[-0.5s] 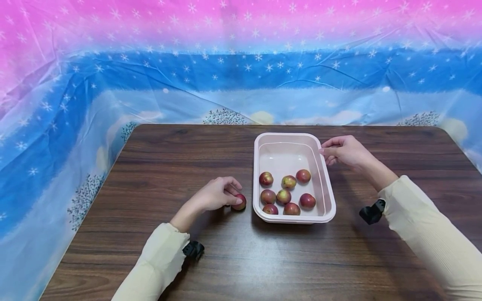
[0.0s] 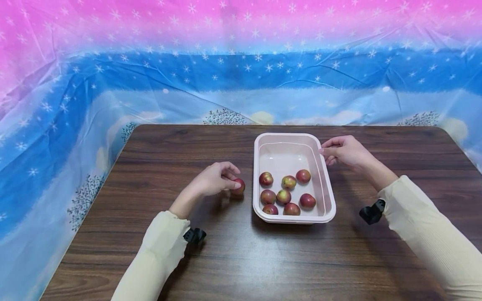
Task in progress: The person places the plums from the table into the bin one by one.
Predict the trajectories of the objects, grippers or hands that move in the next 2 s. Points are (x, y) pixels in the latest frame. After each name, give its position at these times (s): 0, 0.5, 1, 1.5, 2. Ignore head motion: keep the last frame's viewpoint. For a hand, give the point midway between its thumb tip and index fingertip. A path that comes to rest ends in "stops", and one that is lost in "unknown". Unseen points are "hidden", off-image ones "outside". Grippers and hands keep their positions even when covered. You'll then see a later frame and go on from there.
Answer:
red plum: (237, 186) (240, 170) (247, 155) (258, 150) hidden
left hand: (236, 178) (236, 163) (244, 150) (253, 144) unknown

